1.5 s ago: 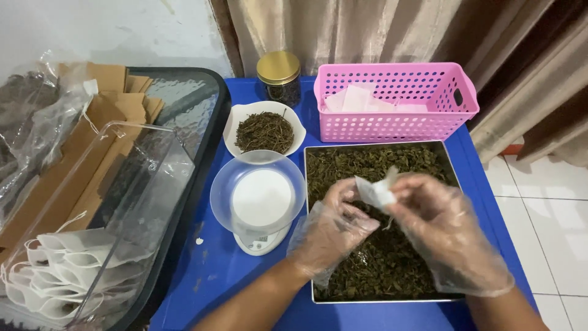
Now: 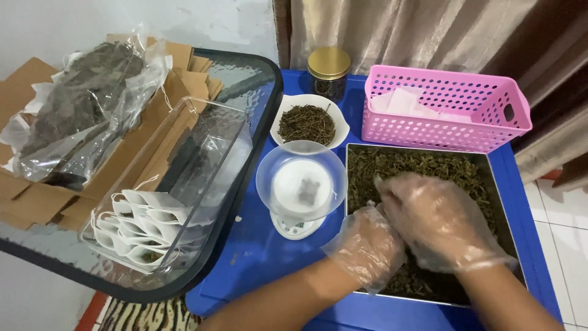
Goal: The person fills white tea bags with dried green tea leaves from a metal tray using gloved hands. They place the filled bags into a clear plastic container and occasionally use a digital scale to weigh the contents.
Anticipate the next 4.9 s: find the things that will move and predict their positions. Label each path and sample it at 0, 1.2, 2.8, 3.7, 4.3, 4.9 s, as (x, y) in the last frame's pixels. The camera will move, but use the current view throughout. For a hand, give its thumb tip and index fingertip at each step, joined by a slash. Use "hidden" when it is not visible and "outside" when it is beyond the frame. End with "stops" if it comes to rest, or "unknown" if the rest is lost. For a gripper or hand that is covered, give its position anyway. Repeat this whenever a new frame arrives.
white tea bag: (308, 188) (308, 188) (308, 188) (306, 183) (277, 180) (121, 157)
left hand: (349, 231)/(365, 221) (400, 208)/(411, 205) (404, 232)/(402, 234) (426, 241)/(434, 213) (397, 212)/(427, 196) (143, 287)/(4, 267)
right hand: (389, 200)/(379, 192) (398, 220)/(384, 196) (429, 216)/(406, 202) (308, 198)/(319, 176) (290, 160)/(288, 183) (114, 133)/(108, 124)

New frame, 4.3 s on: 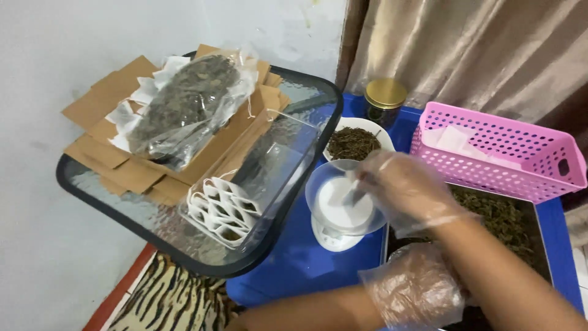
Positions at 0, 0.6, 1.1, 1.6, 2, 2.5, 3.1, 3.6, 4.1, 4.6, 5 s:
white tea bag: (347, 194) (240, 153) hidden hidden hidden (228, 192) (232, 192) (236, 192) (234, 192) (245, 190) (245, 190)
left hand: (445, 242)/(474, 232) (250, 259)/(178, 222) (251, 242)/(178, 202) (250, 239)/(170, 202) (251, 234)/(173, 198) (250, 242)/(209, 217) (247, 242)/(173, 203) (248, 241)/(174, 200) (249, 245)/(174, 204) (247, 246)/(166, 215) unknown
right hand: (360, 178)/(356, 198) (241, 137)/(231, 129) (206, 162)/(221, 187) (193, 188)/(243, 203) (187, 195)/(227, 213) (195, 186)/(219, 170) (197, 181)/(242, 199) (210, 176)/(235, 188) (195, 170)/(234, 192) (222, 172)/(220, 182) (429, 285)/(429, 290)

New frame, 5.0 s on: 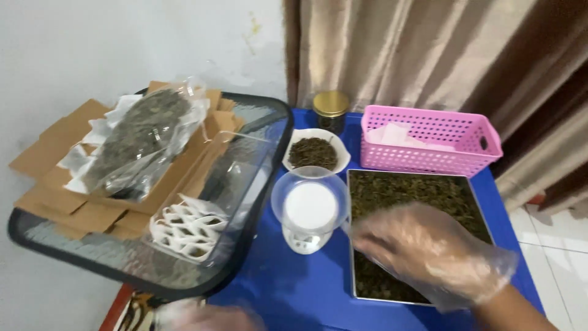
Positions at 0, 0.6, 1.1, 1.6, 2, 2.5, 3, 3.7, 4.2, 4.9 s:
white tea bag: hidden hidden hidden hidden hidden hidden (418, 94) (417, 198) (417, 195) (410, 174)
right hand: (353, 244)/(358, 250) (436, 279)/(435, 279) (441, 282)/(432, 281) (415, 124)/(416, 121) (401, 138)/(400, 128) (406, 128)/(404, 129) (438, 101)/(440, 94) (433, 198)/(436, 204) (420, 204)/(414, 202) (418, 203)/(420, 171)

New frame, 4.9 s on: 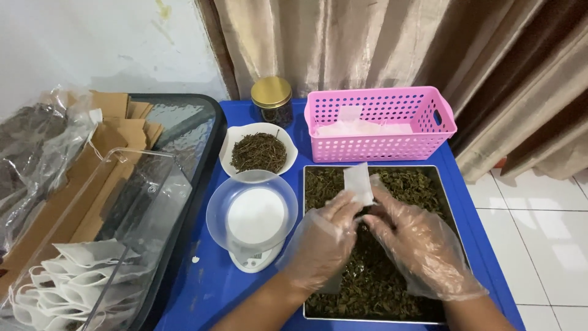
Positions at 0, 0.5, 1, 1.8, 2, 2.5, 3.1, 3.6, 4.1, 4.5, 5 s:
white tea bag: (358, 185) (370, 200) (373, 202) (358, 197) (361, 197) (361, 205) (356, 199) (360, 208) (345, 215) (343, 222) (357, 239)
left hand: (355, 221)/(361, 203) (359, 223)/(357, 208) (357, 221)/(358, 237) (360, 217)/(357, 203) (361, 218)/(359, 207) (362, 217)/(357, 218) (360, 217)/(359, 220) (356, 216)/(351, 221) (341, 213)/(347, 217) (347, 212)/(349, 215) (372, 253)/(380, 229)
right hand: (368, 220)/(370, 180) (380, 220)/(385, 213) (393, 213)/(394, 205) (365, 218)/(360, 218) (364, 215)/(360, 219) (358, 223)/(348, 226) (361, 219)/(360, 227) (367, 218)/(364, 224) (355, 235)/(347, 216) (353, 229)/(344, 217) (361, 232)/(363, 227)

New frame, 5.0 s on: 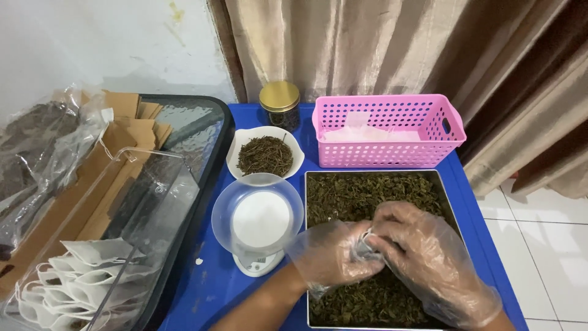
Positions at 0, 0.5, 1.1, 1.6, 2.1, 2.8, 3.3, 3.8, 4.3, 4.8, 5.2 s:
white tea bag: (366, 246) (356, 243) (359, 242) (359, 233) (348, 215) (348, 215) (356, 225) (361, 234) (362, 232) (355, 237) (369, 221)
left hand: (382, 262)/(391, 237) (375, 259)/(379, 248) (368, 251)/(373, 233) (372, 240)/(365, 238) (362, 223)/(359, 222) (362, 226)/(359, 221) (365, 233)/(363, 226) (370, 242)/(361, 241) (370, 242)/(368, 231) (362, 243)/(366, 237) (367, 227)/(367, 214)
right hand: (370, 239)/(372, 234) (371, 248)/(365, 247) (383, 238)/(369, 235) (365, 244)/(364, 220) (359, 282)/(337, 246) (394, 216)/(378, 213) (394, 220)/(388, 213) (378, 233)/(375, 223) (385, 224)/(378, 216) (367, 243)/(354, 233) (384, 218)/(376, 210)

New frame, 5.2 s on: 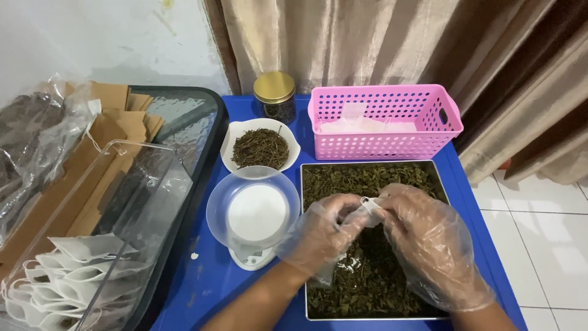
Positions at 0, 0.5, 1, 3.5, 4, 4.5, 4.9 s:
white tea bag: (367, 212) (364, 218) (358, 233) (333, 202) stops
left hand: (365, 218)/(366, 205) (359, 214)/(363, 213) (373, 245)/(375, 213) (351, 206)/(349, 206) stops
right hand: (383, 209)/(375, 201) (363, 236)/(357, 220) (365, 241)/(348, 236) (364, 237)/(362, 212) (369, 239)/(349, 221) (367, 246)/(355, 237) (361, 245)/(352, 225)

